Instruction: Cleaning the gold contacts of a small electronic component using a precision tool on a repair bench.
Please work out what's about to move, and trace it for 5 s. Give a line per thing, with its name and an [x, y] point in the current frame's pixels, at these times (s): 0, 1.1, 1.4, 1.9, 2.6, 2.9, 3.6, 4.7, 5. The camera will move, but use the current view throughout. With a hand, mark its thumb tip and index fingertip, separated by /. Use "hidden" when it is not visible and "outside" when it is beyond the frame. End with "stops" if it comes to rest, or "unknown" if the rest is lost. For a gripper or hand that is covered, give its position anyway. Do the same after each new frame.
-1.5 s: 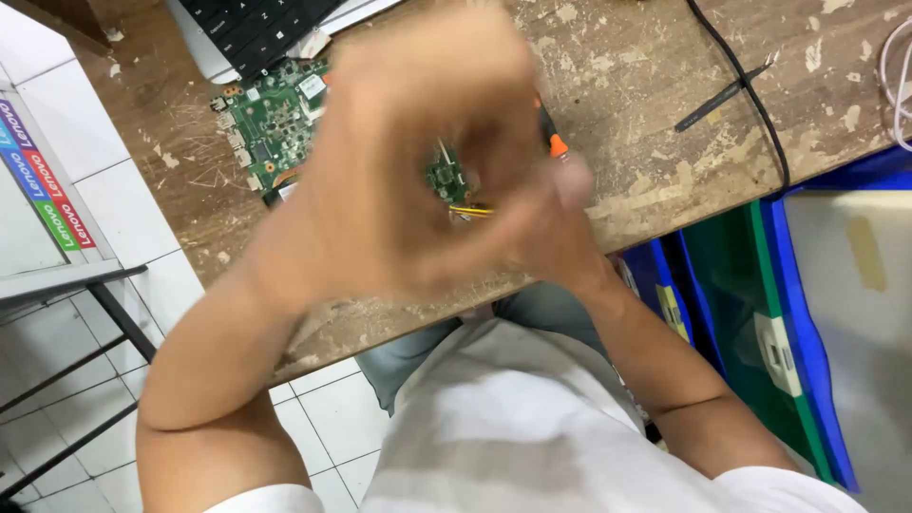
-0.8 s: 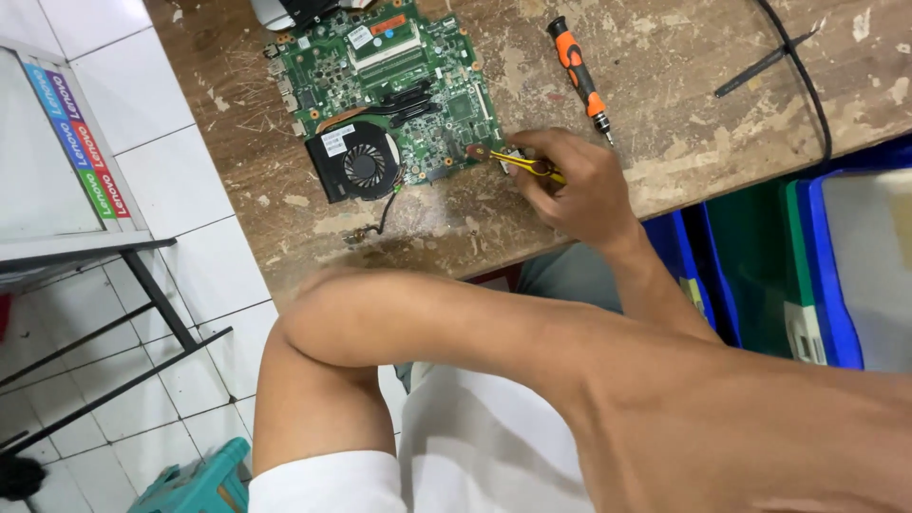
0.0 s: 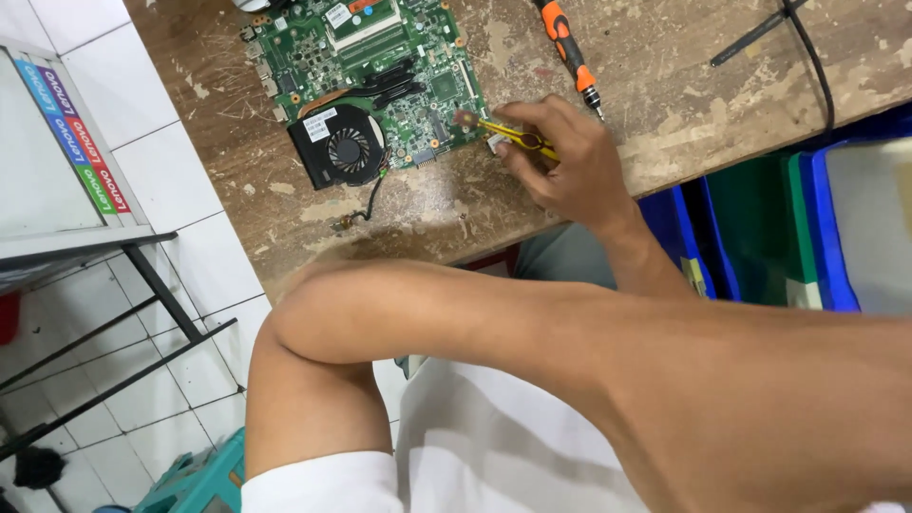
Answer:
yellow-handled small brush: [510, 134] [541, 84] [533, 64] [532, 108] [548, 89] [540, 103] [541, 110] [544, 112] [533, 121]
small wireless card with white label: [497, 143] [483, 138] [470, 101] [477, 106] [474, 103] [483, 98] [485, 107] [495, 122] [488, 117]
left hand: [711, 269]/[626, 250] [491, 151]/[501, 136] [486, 109]/[499, 85] [494, 118]/[478, 77] [487, 109]/[453, 92] [489, 112]/[481, 90] [489, 121]/[465, 79] [499, 132]/[471, 97] [492, 128]/[457, 93]
right hand: [499, 147]/[499, 112] [545, 93]/[535, 83] [539, 67]/[530, 66] [538, 110]/[534, 102] [557, 90]/[550, 93] [542, 107]/[539, 99] [549, 120]/[548, 113] [548, 119]/[545, 106] [536, 126]/[536, 116]

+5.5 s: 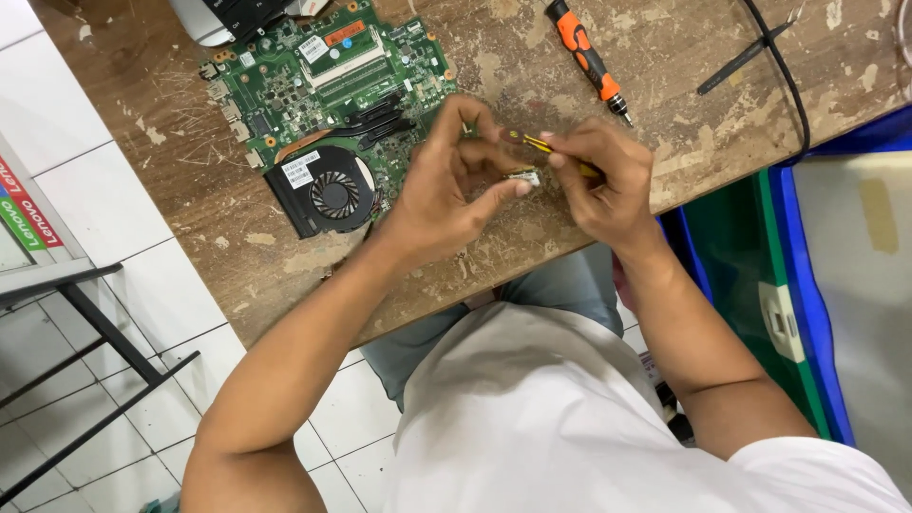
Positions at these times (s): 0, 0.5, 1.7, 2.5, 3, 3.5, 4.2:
small wireless card with white label: [524, 177] [494, 131] [518, 151] [496, 127] [487, 124] [490, 129] [478, 122]
left hand: [525, 187]/[495, 137] [499, 141]/[492, 113] [523, 163]/[480, 115] [501, 144]/[504, 119] [489, 140]/[498, 128] [496, 146]/[506, 134] [490, 135]/[486, 138]

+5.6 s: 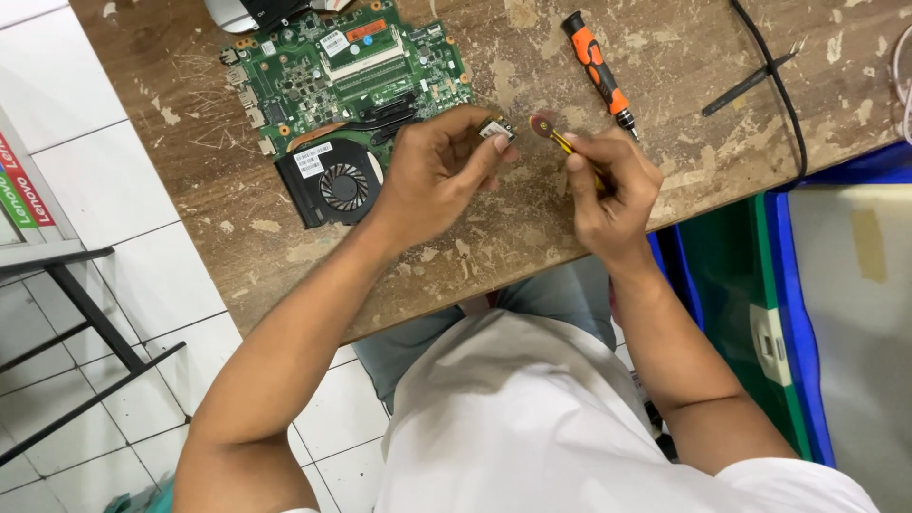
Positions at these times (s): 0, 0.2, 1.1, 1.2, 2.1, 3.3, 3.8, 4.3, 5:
yellow-handled small brush: [567, 148] [556, 155] [568, 151] [560, 154] [554, 156] [560, 159] [553, 150] stops
small wireless card with white label: [496, 130] [501, 135] [505, 138] [502, 137] [500, 140] [494, 137] [493, 126] [489, 126] [510, 156]
left hand: [499, 143]/[513, 144] [501, 150]/[515, 149] [507, 157]/[513, 168] [503, 152]/[500, 172] [492, 154]/[508, 153] [489, 151]/[503, 160] [497, 138]/[497, 144] [493, 137]/[492, 143] [513, 161]/[514, 159]
right hand: [576, 157]/[567, 144] [562, 157]/[557, 150] [574, 155]/[567, 145] [564, 154]/[559, 147] [558, 158]/[552, 150] [566, 162]/[558, 155] [559, 156]/[552, 149] stops

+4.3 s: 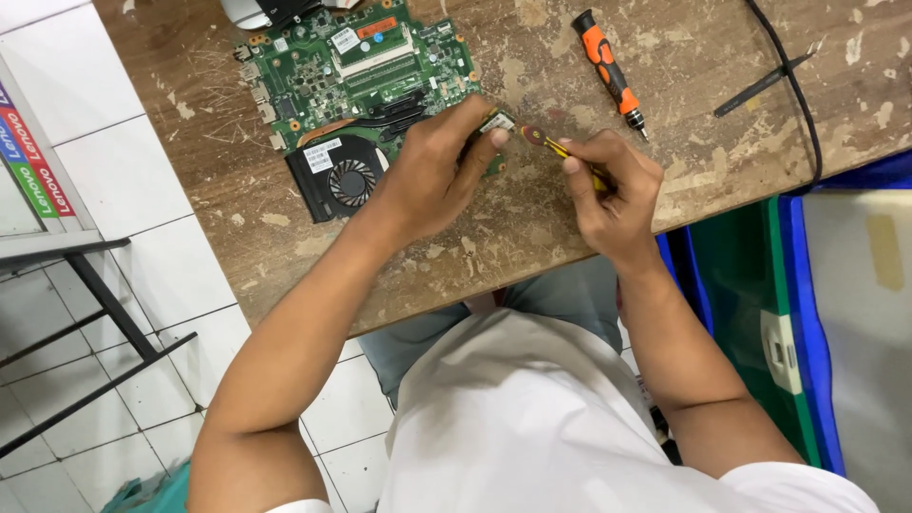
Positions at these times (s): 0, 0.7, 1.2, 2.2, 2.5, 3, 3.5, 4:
small wireless card with white label: [497, 123] [517, 153] [499, 121] [502, 132] [499, 137] [517, 158] [500, 126] [498, 131]
left hand: [501, 134]/[500, 140] [520, 159]/[522, 156] [508, 130]/[507, 134] [505, 144]/[499, 160] [509, 147]/[504, 162] [525, 166]/[530, 172] [508, 139]/[508, 152] [508, 144]/[500, 161]
right hand: [568, 157]/[559, 150] [566, 160]/[558, 151] [579, 157]/[567, 149] [563, 156]/[558, 147] [551, 153]/[549, 146] [545, 155]/[542, 151] [569, 153]/[567, 145] [560, 153]/[557, 148]

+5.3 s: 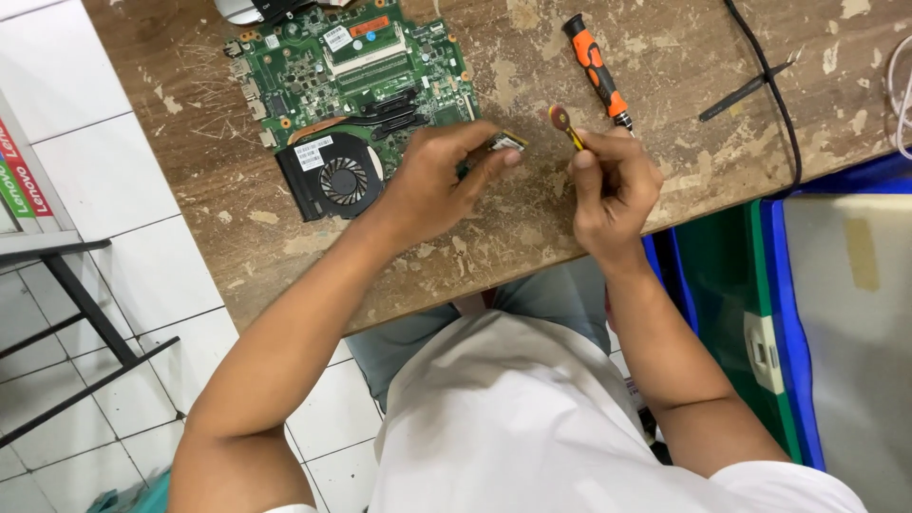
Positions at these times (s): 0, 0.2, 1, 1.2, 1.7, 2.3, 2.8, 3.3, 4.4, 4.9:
yellow-handled small brush: [579, 144] [557, 159] [544, 155] [545, 157] [550, 157] [546, 158] [542, 159] [559, 147] [555, 153] [575, 141]
small wireless card with white label: [507, 141] [493, 126] [496, 139] [501, 145] [499, 136] [499, 145] [503, 150] [482, 113] [500, 131] [510, 146]
left hand: [512, 153]/[516, 157] [499, 138]/[517, 139] [507, 153]/[516, 154] [513, 160]/[522, 160] [512, 154]/[516, 155] [508, 162]/[515, 162] [502, 167]/[511, 172] [490, 121]/[506, 126] [507, 139]/[515, 144] [517, 160]/[515, 170]
right hand: [584, 151]/[575, 136] [560, 161]/[553, 152] [551, 162]/[543, 155] [550, 161]/[542, 154] [555, 161]/[549, 156] [546, 160]/[541, 152] [542, 161]/[537, 153] [567, 152]/[557, 141] [555, 153]/[553, 145] [580, 146]/[575, 137]

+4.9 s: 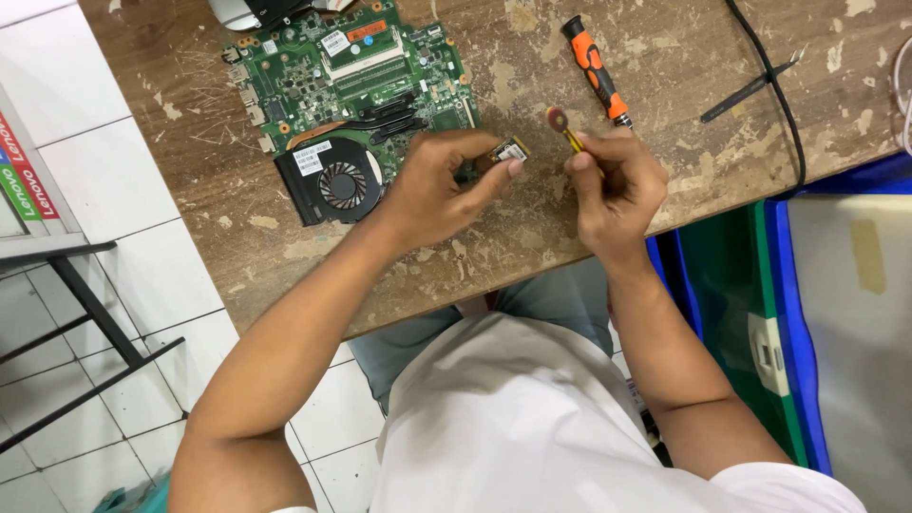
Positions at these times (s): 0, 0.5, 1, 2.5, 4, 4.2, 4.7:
yellow-handled small brush: [576, 145] [551, 158] [551, 163] [564, 159] [550, 162] stops
small wireless card with white label: [510, 151] [503, 142] [496, 134] [505, 138] [482, 121] stops
left hand: [517, 165]/[516, 175] [509, 155]/[519, 156] [504, 152]/[513, 153] [503, 151]/[516, 151] [487, 135]/[497, 147] [489, 131]/[491, 148] [484, 128]/[489, 148]
right hand: [580, 151]/[576, 141] [550, 154]/[551, 155] [551, 161]/[550, 160] [570, 162]/[553, 155] [553, 169]/[549, 163] stops

